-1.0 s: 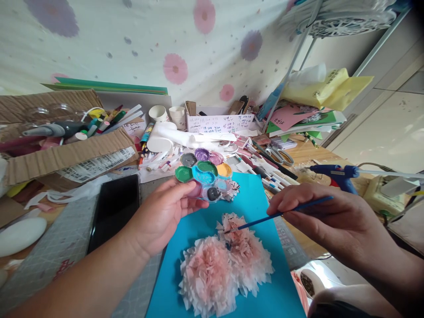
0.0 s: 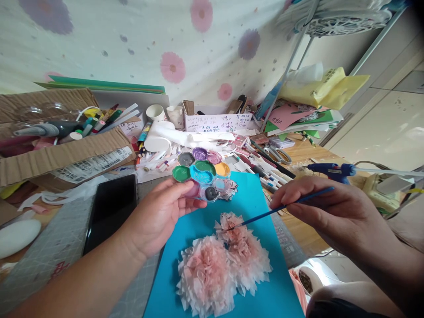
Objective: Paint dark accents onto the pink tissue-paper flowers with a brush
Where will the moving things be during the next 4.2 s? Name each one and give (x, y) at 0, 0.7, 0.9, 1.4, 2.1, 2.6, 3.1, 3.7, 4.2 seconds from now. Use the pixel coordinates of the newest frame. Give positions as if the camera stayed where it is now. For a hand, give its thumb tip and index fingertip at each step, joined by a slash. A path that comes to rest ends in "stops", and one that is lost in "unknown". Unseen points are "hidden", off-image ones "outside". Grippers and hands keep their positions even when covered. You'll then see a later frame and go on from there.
thin blue paintbrush: (278, 208) (281, 207) (282, 209) (289, 210) (289, 213) (287, 215) (290, 215) (286, 216) (281, 211)
right hand: (284, 204)/(286, 206) (286, 204)/(290, 206) (286, 205)/(290, 207) (290, 205)/(295, 210) (290, 211)/(294, 216) (289, 212)/(294, 219) (293, 212)/(297, 218) (287, 212)/(293, 217) (283, 209)/(287, 212)

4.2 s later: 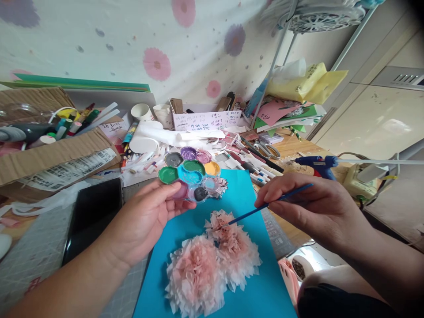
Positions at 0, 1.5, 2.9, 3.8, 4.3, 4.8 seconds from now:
thin blue paintbrush: (265, 206) (259, 193) (268, 217) (269, 215) (269, 211) (270, 211)
right hand: (267, 204)/(271, 207) (270, 173)/(272, 179) (267, 218)/(268, 220) (271, 217)/(279, 226) (268, 210)/(275, 214) (271, 208)/(275, 211)

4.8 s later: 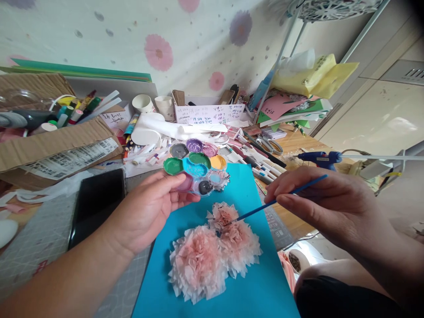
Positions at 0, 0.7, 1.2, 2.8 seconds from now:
right hand: (274, 199)/(279, 202) (269, 202)/(274, 204) (272, 206)/(277, 211) (280, 192)/(283, 195)

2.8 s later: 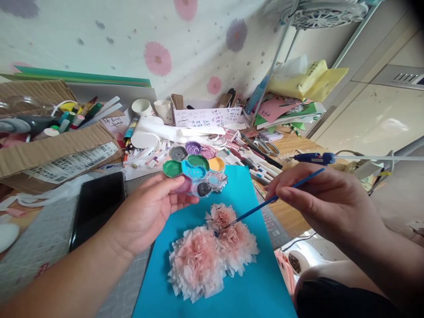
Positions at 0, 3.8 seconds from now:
thin blue paintbrush: (272, 200) (254, 193)
left hand: (189, 178)/(188, 175) (177, 173)/(183, 168)
right hand: (273, 192)/(276, 195) (279, 184)/(267, 179)

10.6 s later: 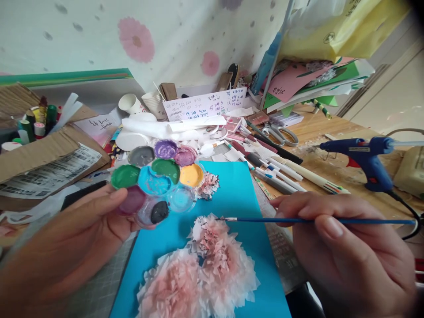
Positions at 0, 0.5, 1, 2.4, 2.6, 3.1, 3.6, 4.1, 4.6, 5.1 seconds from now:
flower-shaped paint palette: hidden (183, 195) (185, 196) (179, 188) stops
thin blue paintbrush: (311, 221) (269, 235) (277, 218) (292, 213) (289, 213) (290, 215) (290, 217) (288, 212) (293, 210) (292, 214)
right hand: (319, 224)/(309, 220) (267, 238)/(258, 238) (282, 218)/(276, 218) (291, 207)/(287, 210) (285, 209)/(282, 210) (285, 210)/(281, 214) (284, 210)/(281, 215) (284, 207)/(280, 213) (291, 204)/(286, 207) (289, 206)/(285, 214)

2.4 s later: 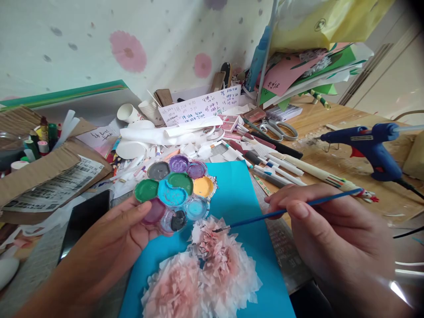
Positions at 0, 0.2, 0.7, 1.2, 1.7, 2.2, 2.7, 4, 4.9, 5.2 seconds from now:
left hand: (159, 200)/(158, 196) (158, 200)/(157, 195) (157, 200)/(163, 196) (158, 201)/(164, 194) (156, 202)/(161, 185) (156, 201)/(158, 176) (157, 201)/(164, 187) (156, 202)/(162, 184) (155, 201)/(159, 185) (156, 199)/(160, 180)
right hand: (285, 205)/(281, 208) (279, 208)/(275, 209) (279, 208)/(275, 213) (278, 208)/(275, 214) (279, 205)/(275, 211) (285, 201)/(280, 206) (283, 204)/(279, 212) (283, 209)/(276, 214) (296, 208)/(286, 212) (295, 207)/(281, 209)

